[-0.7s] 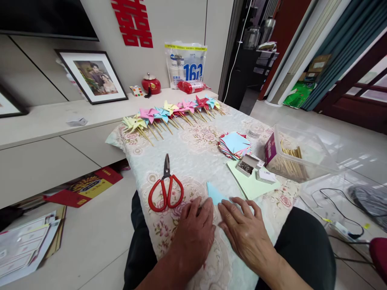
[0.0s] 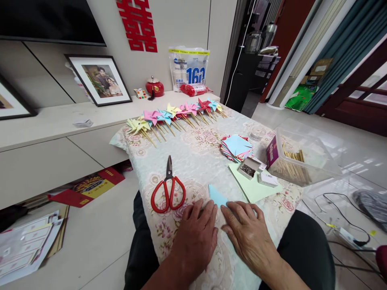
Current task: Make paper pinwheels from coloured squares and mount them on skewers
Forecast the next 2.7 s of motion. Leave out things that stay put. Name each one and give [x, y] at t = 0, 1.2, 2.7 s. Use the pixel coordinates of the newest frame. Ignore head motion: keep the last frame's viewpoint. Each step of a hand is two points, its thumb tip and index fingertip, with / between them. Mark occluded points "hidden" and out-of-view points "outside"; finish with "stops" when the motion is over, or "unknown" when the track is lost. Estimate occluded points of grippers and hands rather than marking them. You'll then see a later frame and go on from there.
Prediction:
light blue paper square: [216, 197] [215, 196] [216, 258]
left hand: [217, 226]/[219, 207] [215, 225]/[217, 208] [201, 256]/[206, 254]
right hand: [226, 222]/[221, 208] [224, 199]/[219, 190] [166, 209]/[161, 211]

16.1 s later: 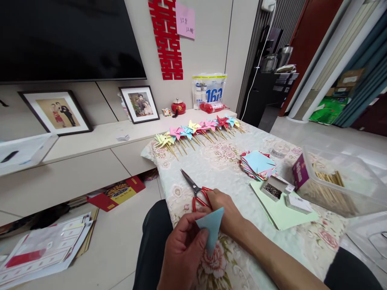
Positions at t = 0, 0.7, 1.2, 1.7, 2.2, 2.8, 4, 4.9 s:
light blue paper square: [212, 226] [230, 185] [234, 184] [236, 184] [236, 185] [235, 186] [231, 186] [236, 188]
left hand: [209, 229]/[207, 219] [228, 186]/[226, 179] unknown
right hand: [205, 207]/[207, 207] [233, 183]/[232, 183] [235, 183]/[234, 182] [237, 183]/[237, 183] [237, 181]/[235, 181] [235, 184]/[233, 181] [239, 177]/[234, 183] [236, 183]/[235, 179]

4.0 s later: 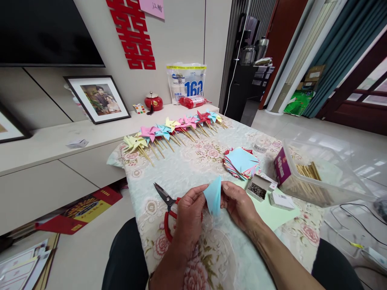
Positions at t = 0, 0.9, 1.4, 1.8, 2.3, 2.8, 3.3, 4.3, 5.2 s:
light blue paper square: [213, 195] [219, 196] [212, 196] [216, 202] [215, 205] [215, 204] [218, 207] [224, 190] [215, 204]
left hand: [209, 191]/[210, 187] [218, 199]/[215, 190] [210, 191]/[211, 194] [216, 196]/[218, 196] [216, 197]/[216, 197] [213, 195]/[212, 189] [206, 191]/[210, 188] [231, 212]/[222, 187] [215, 200]/[210, 195]
right hand: [221, 184]/[217, 190] [218, 191]/[217, 185] [228, 182]/[221, 182] [227, 185]/[220, 182] [223, 191]/[218, 185] [222, 194]/[217, 184] [220, 204]/[214, 187] [224, 191]/[224, 185] [219, 196]/[217, 189]

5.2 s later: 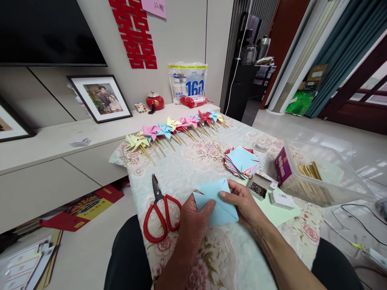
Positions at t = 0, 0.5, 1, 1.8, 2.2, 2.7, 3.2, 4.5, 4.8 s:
light blue paper square: [216, 202] [221, 202] [216, 205] [204, 192] stops
left hand: [216, 199]/[210, 194] [208, 194]/[212, 192] [219, 203]/[217, 198] [208, 193]/[205, 194] [207, 192]/[201, 194] [204, 193]/[202, 190] stops
right hand: [219, 194]/[217, 188] [221, 192]/[221, 186] [219, 197]/[218, 183] [213, 205]/[209, 202] [211, 205]/[204, 205] [213, 204]/[203, 201] [213, 201]/[203, 199] [213, 202]/[208, 201] [212, 205]/[202, 203]

